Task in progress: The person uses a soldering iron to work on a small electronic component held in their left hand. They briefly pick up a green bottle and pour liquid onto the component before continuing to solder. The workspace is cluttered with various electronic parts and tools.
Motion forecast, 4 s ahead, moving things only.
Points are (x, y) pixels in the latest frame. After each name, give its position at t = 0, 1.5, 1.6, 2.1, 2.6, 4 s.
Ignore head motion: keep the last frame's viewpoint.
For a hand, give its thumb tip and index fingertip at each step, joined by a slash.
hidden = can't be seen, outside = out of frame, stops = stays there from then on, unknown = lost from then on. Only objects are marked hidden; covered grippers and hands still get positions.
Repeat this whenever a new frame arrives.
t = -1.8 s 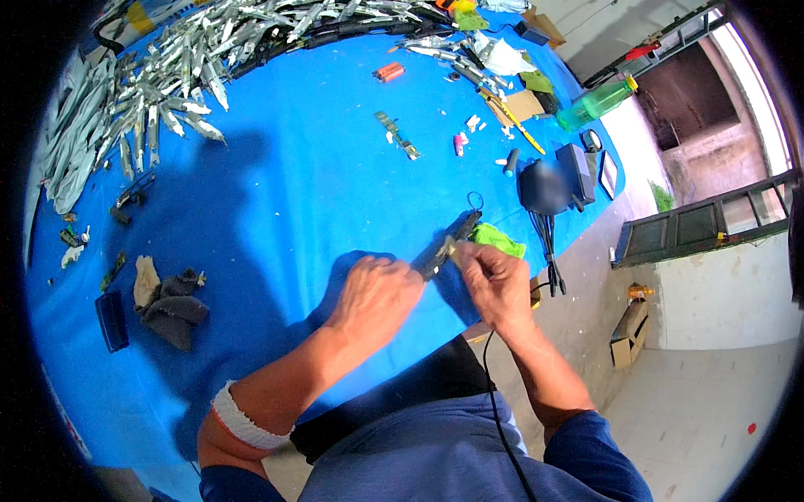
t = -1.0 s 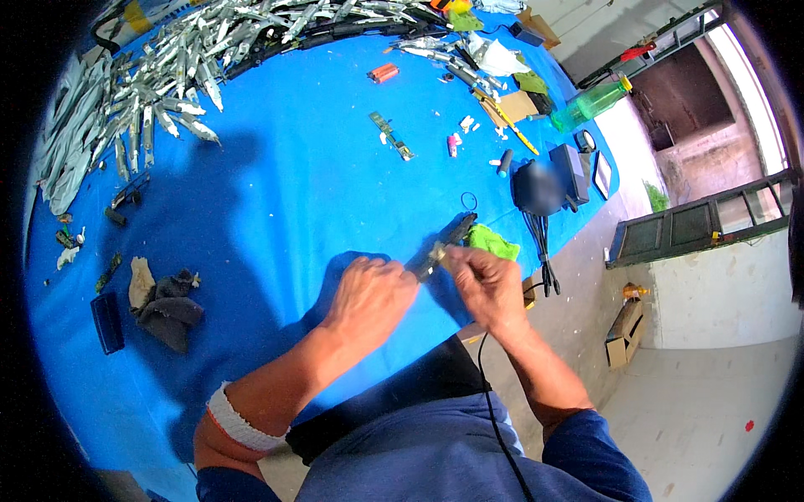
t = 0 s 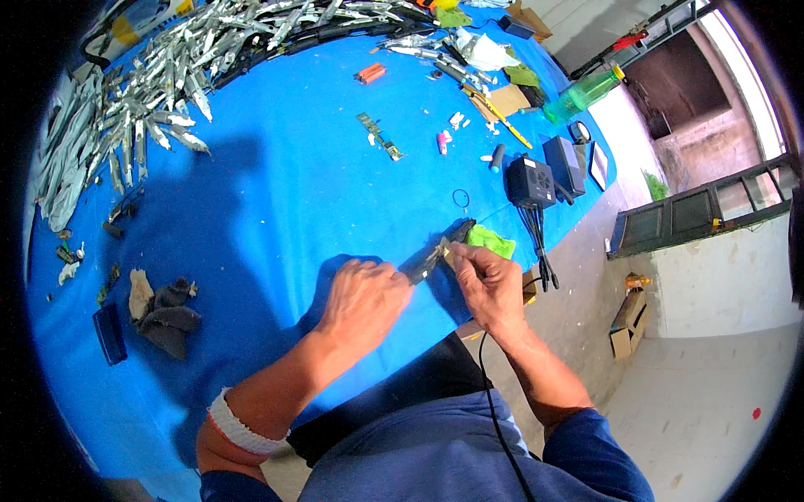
beige strip of sandpaper: (446, 251) (452, 245) (441, 251) (443, 228) (441, 244) (486, 320)
right hand: (452, 261)/(448, 252) (460, 249)/(455, 243) (454, 255)/(449, 249) (446, 237)/(445, 228) (457, 271)/(445, 249) (493, 336)/(485, 322)

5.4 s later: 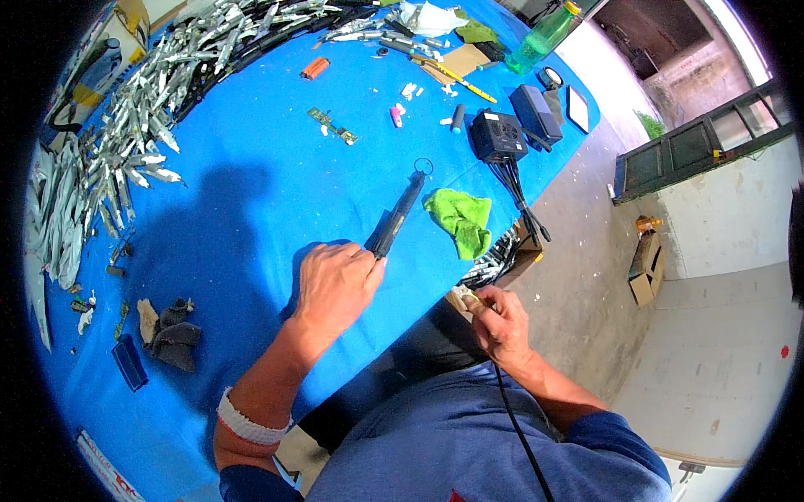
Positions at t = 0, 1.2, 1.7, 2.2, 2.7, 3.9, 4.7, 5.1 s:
beige strip of sandpaper: (465, 295) (467, 277) (462, 288) (508, 266) (520, 258) (501, 219) (470, 203) (477, 203)
right hand: (472, 309)/(468, 298) (480, 301)/(472, 283) (468, 303)/(463, 290) (511, 273)/(504, 276) (525, 265)/(518, 262) (505, 190)/(497, 175) (472, 154)/(466, 157) (481, 150)/(483, 144)

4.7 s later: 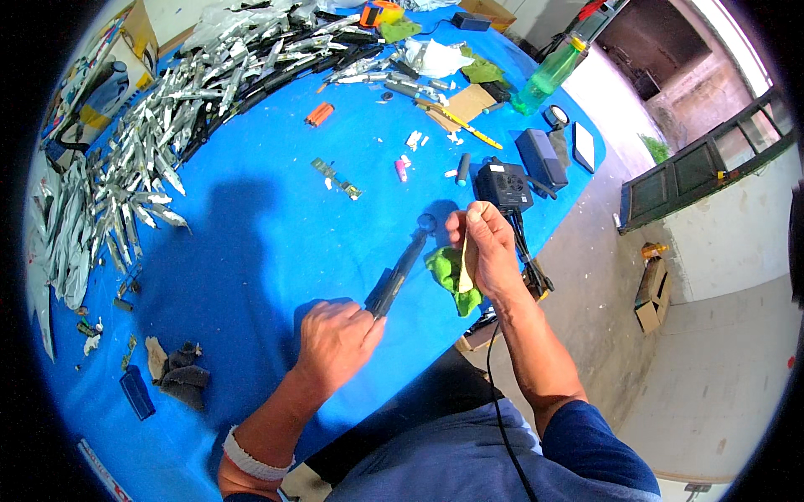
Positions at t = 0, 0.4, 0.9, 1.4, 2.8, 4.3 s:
beige strip of sandpaper: (467, 261) (474, 261) (466, 253) (471, 257) (420, 287) (408, 276)
right hand: (470, 212)/(465, 214) (480, 207)/(481, 200) (470, 203)/(472, 194) (482, 204)/(487, 185) (416, 298)/(425, 273) (410, 282)/(408, 278)

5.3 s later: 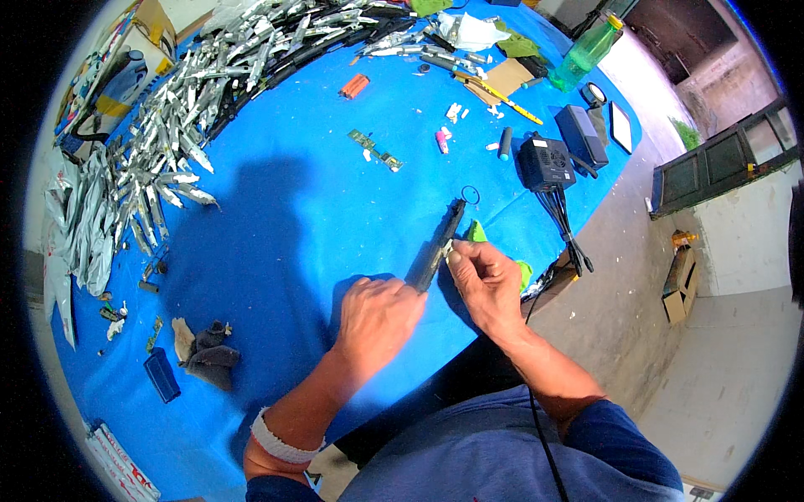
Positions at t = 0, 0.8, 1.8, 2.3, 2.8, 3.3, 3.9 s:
beige strip of sandpaper: (448, 250) (448, 250) (436, 263) (436, 264) (442, 259) (443, 254) (439, 262)

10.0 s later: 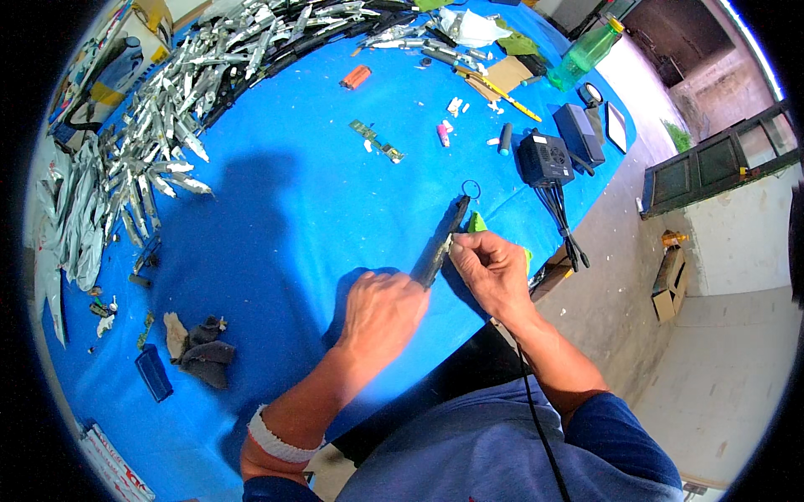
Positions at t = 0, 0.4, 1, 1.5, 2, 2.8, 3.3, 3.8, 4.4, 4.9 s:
long black plastic part: (441, 243) (441, 243) (438, 246) (442, 260) (450, 261) (454, 260) stops
beige strip of sandpaper: (448, 243) (454, 239) (447, 228) (454, 243) (461, 254) (472, 261) (469, 262) (461, 265) (467, 260) (468, 259)
left hand: (427, 297)/(408, 306) (426, 296)/(409, 306) (430, 297)/(398, 307) (432, 291)/(407, 290) (442, 289)/(416, 287) stops
right hand: (455, 249)/(450, 248) (456, 247)/(451, 242) (449, 236)/(449, 220) (455, 253)/(454, 242) (467, 262)/(463, 244) (475, 276)/(477, 262) (470, 274)/(475, 265) (463, 273)/(466, 271) stops

